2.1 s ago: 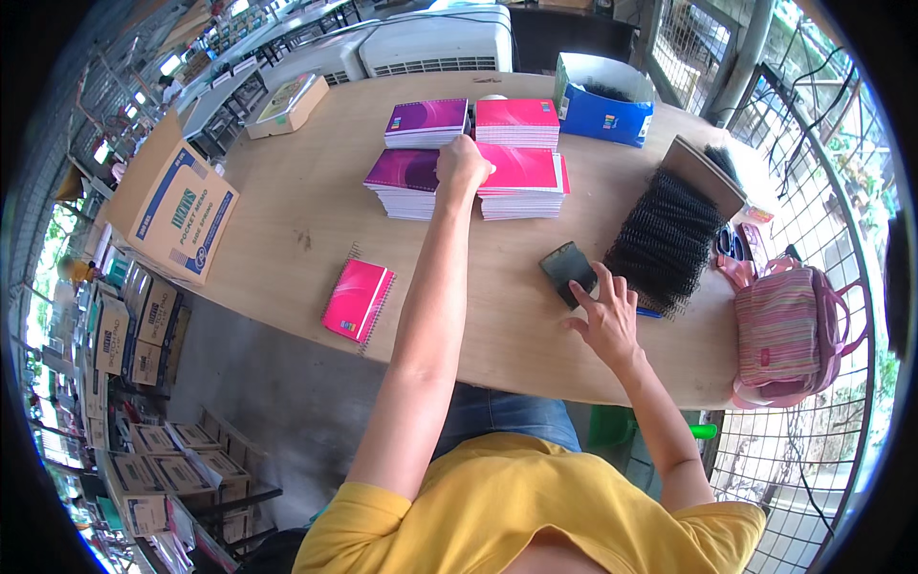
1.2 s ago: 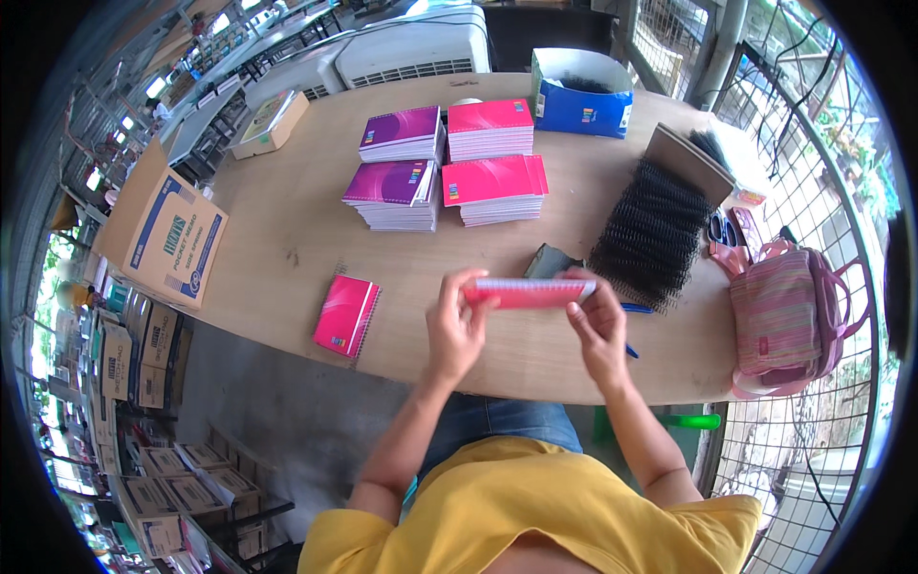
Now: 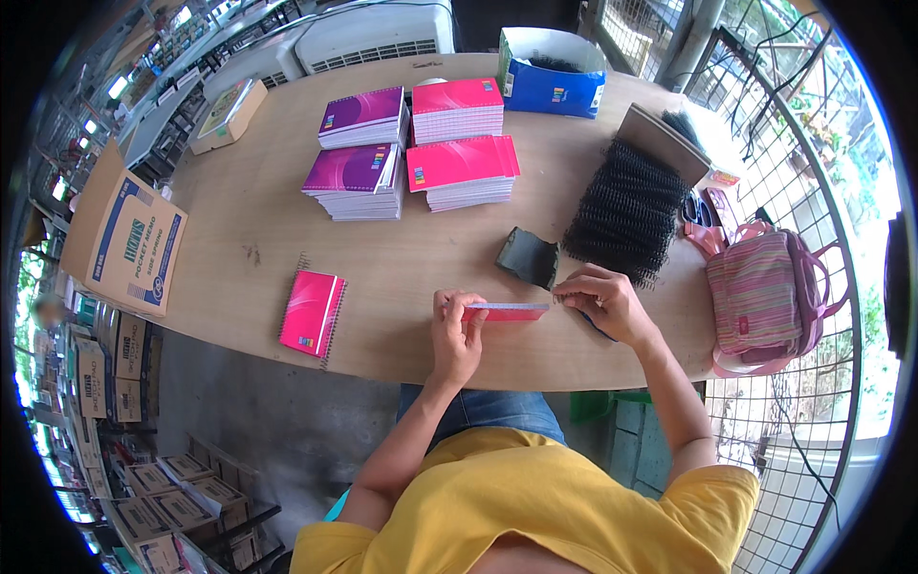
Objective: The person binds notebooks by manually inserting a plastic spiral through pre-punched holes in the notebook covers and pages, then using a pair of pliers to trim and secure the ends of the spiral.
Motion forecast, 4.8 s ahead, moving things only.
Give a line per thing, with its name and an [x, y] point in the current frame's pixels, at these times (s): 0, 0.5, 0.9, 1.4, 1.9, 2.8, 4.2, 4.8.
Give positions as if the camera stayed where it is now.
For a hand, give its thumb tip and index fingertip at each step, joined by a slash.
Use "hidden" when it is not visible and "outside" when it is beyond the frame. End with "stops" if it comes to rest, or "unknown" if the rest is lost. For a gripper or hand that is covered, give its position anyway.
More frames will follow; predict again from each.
pink pocket notebook: [505, 311] [501, 310] [500, 310] [499, 311] [486, 313] [484, 319] [486, 323] [487, 327]
dark curved rubber pad: [528, 257] [528, 257] [528, 257] [528, 257] [528, 257] [522, 303] [480, 280] [480, 280]
blue-handled pliers: [595, 321] [595, 321] [595, 321] [595, 321] [595, 321] [595, 321] [595, 321] [535, 294]
black spiral coil: [581, 298] [577, 308] [575, 308] [557, 307] [563, 306] [536, 328] [502, 306] [503, 310]
left hand: [488, 308]/[479, 299] [487, 307]/[475, 300] [486, 308]/[474, 300] [485, 309]/[475, 300] [490, 317]/[464, 301] [498, 318]/[459, 299] [458, 310]/[431, 273] [460, 303]/[426, 261]
right hand: [570, 302]/[559, 291] [555, 314]/[551, 304] [548, 316]/[544, 297] [540, 316]/[540, 299] [567, 267]/[507, 245] [523, 297]/[509, 301] [546, 289]/[551, 251] [535, 304]/[527, 261]

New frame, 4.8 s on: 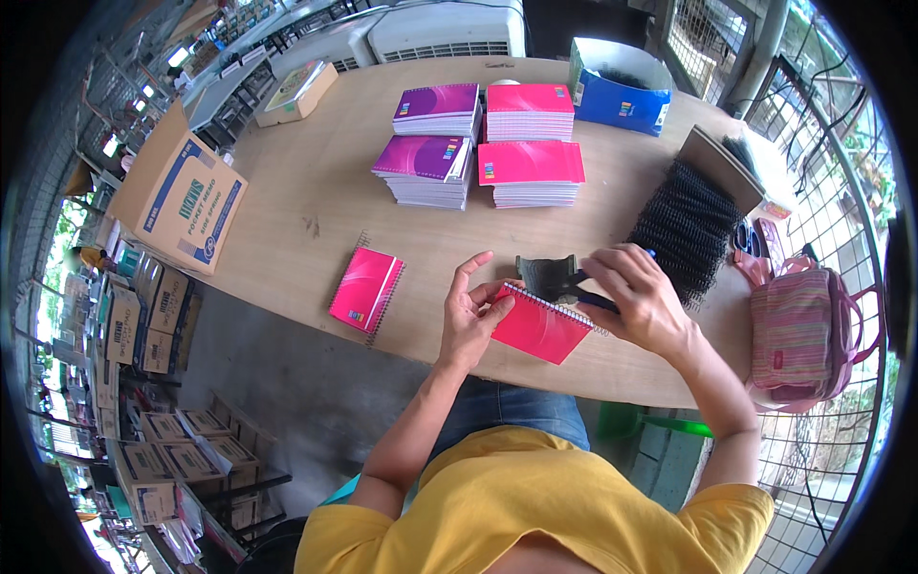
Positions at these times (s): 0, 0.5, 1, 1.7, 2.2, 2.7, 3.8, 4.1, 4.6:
pink pocket notebook: [539, 324] [541, 337] [379, 302] [375, 287] stops
pink pocket notebook: [524, 162] [524, 162] [524, 162] [524, 162] [524, 162] [539, 160] [595, 173] [554, 308] [554, 309]
dark curved rubber pad: [546, 277] [546, 277] [546, 277] [546, 277] [546, 277] [546, 277] [515, 230] [522, 226] [522, 226]
blue-handled pliers: [597, 290] [557, 278] [617, 292] [624, 313] stops
black spiral coil: [556, 310] [561, 321] [393, 285] [392, 299] stops
left hand: [517, 298]/[489, 253] [521, 305]/[491, 258] [381, 243]/[388, 250] [351, 234]/[349, 218] [334, 261]/[331, 254] [530, 327]/[541, 292] [506, 263]/[495, 249] [527, 308]/[524, 271] [548, 309]/[543, 299]
right hand: [589, 307]/[588, 263] [568, 297]/[557, 283] [614, 308]/[620, 284] [589, 322]/[594, 291] [384, 290]/[382, 287] [586, 150]/[605, 152] [620, 176]/[628, 161] [574, 320]/[587, 313] [651, 285]/[653, 278]

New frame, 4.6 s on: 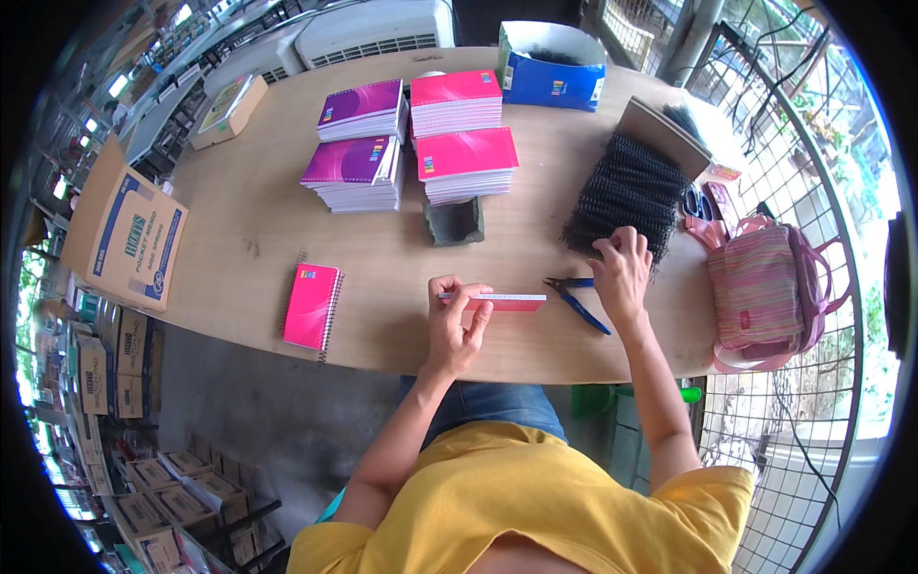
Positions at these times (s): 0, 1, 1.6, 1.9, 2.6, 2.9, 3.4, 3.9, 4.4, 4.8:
pink pocket notebook: [498, 301] [496, 302] [493, 300] [489, 299] [460, 309] [457, 312] [473, 309] [488, 310] [496, 314] [489, 313]
dark curved rubber pad: [453, 220] [453, 220] [453, 220] [453, 220] [453, 220] [455, 222] [520, 276] [520, 287] [497, 286] [476, 278]
black spiral coil: hidden [574, 289] [559, 294] [551, 295] [536, 301] [538, 305] [532, 311] [533, 314] [514, 312] [503, 302]
left hand: [492, 301]/[486, 292] [493, 299]/[481, 293] [492, 300]/[478, 293] [491, 299]/[478, 292] [469, 313]/[457, 306] [481, 322]/[448, 303] [492, 314]/[450, 297] [503, 310]/[461, 287] [458, 295]/[446, 282] [452, 297]/[431, 274]
right hand: [597, 261]/[599, 254] [556, 297]/[554, 290] [546, 298]/[543, 286] [538, 299]/[538, 288] [461, 251]/[497, 220] [456, 246]/[467, 211] [534, 307]/[514, 286] [522, 293]/[504, 287] [510, 283]/[499, 278] [535, 289]/[534, 245]

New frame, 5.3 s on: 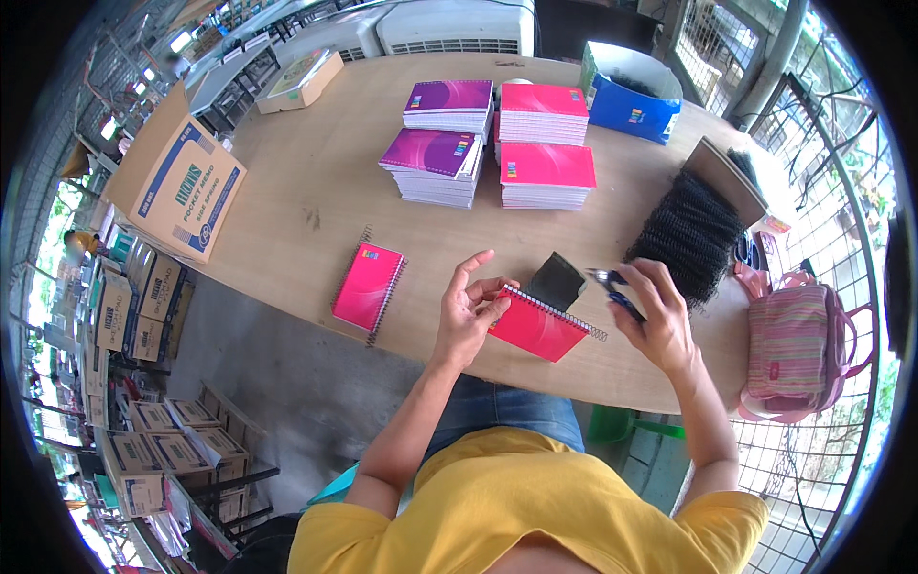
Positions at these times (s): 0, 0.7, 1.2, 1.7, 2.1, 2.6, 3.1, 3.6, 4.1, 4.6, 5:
pink pocket notebook: [538, 324] [535, 338] [539, 341] [539, 343] [544, 339] [363, 282] stops
pink pocket notebook: [546, 164] [546, 164] [546, 164] [546, 164] [546, 164] [546, 164] [546, 164] [558, 164] [549, 281] [551, 306] [553, 307]
dark curved rubber pad: [554, 283] [554, 283] [554, 283] [554, 283] [554, 283] [554, 283] [554, 283] [556, 284] [479, 250] stops
blue-handled pliers: [620, 290] [546, 283] [562, 269] [570, 273] [556, 311] [636, 323] [638, 339] stops
black spiral coil: [555, 311] [555, 321] [559, 324] [559, 325] [550, 314] [388, 299] [390, 286] [385, 294] stops
left hand: [509, 301]/[488, 253] [514, 309]/[486, 258] [519, 309]/[494, 259] [519, 309]/[492, 258] [521, 312]/[497, 262] [336, 295]/[325, 277] [383, 310]/[372, 283] [547, 325]/[561, 297] [525, 287]/[505, 244] [542, 306]/[538, 293] [547, 305]/[539, 293]
right hand: [613, 308]/[622, 271] [567, 300]/[552, 286] [568, 295]/[560, 282] [576, 297]/[569, 284] [570, 321]/[570, 301] [633, 328]/[641, 311] [630, 282]/[638, 260] [585, 165]/[597, 168] [579, 288]/[592, 279] [634, 287]/[641, 282] [620, 306]/[616, 296]

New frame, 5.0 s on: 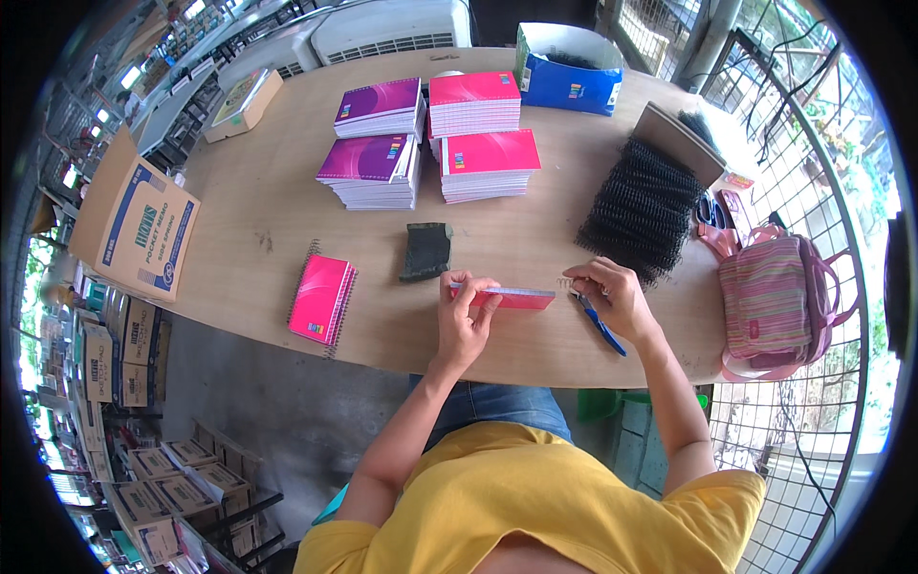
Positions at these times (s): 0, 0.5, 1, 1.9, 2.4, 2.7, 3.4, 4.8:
pink pocket notebook: [506, 297] [503, 297] [503, 298] [504, 299] [492, 318] [490, 314] [510, 314] [501, 319]
dark curved rubber pad: [426, 251] [426, 251] [426, 251] [426, 251] [426, 249] [558, 287] [533, 290] [508, 266]
blue-handled pliers: [598, 317] [598, 317] [598, 317] [598, 317] [598, 317] [598, 317] [598, 317] [622, 294]
black spiral coil: [587, 283] [582, 295] [579, 297] [565, 295] [570, 313] [575, 312] [559, 321] [517, 300]
left hand: [502, 296]/[493, 285] [501, 294]/[491, 284] [501, 296]/[489, 286] [502, 296]/[490, 286] [503, 320]/[483, 307] [504, 316]/[470, 297] [522, 316]/[483, 289] [468, 303]/[441, 253]
right hand: [580, 287]/[573, 277] [567, 300]/[561, 290] [564, 304]/[558, 289] [550, 304]/[545, 284] [440, 276]/[419, 239] [567, 282]/[537, 281] [549, 299]/[528, 288] [612, 310]/[626, 275]

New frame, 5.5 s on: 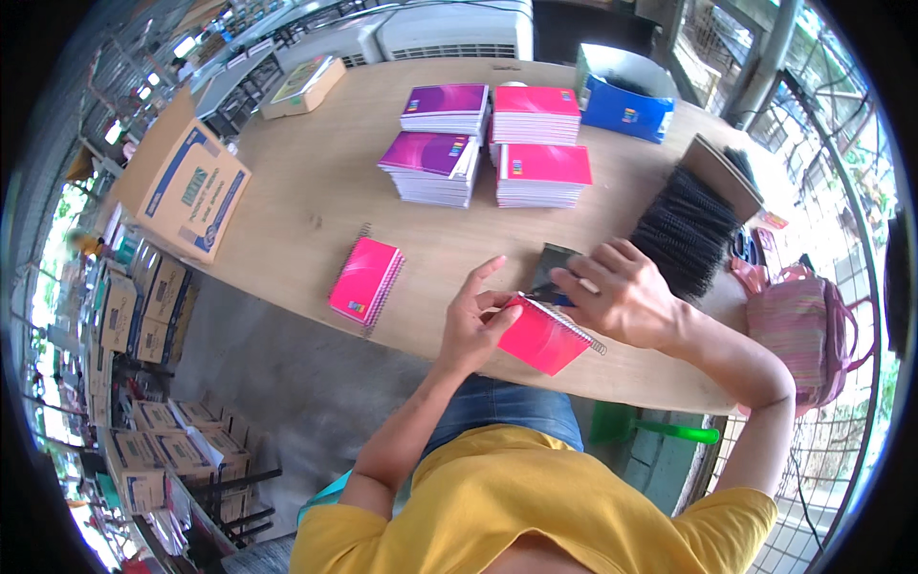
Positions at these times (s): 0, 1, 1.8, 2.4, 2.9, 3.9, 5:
pink pocket notebook: [541, 337] [364, 276] stops
pink pocket notebook: [548, 164] [548, 164] [574, 224] [543, 295] [551, 299] [551, 300] [524, 319]
blue-handled pliers: [565, 290] [618, 323] stops
black spiral coil: [562, 321] hidden [384, 287] stops
black spiral coil: hidden hidden hidden hidden [640, 272] [611, 310] [593, 326]
left hand: [518, 310]/[501, 260] [450, 246]/[453, 235] [523, 254]/[471, 199] [534, 294]/[535, 280] [548, 297]/[539, 286] [546, 296]/[536, 285] [542, 321]/[512, 298]
right hand: [575, 308]/[559, 282] [626, 267]/[632, 254] [604, 230]/[606, 218] [616, 296]/[624, 278] [646, 287]/[639, 273] [593, 312]/[594, 294] [558, 261]/[546, 253]

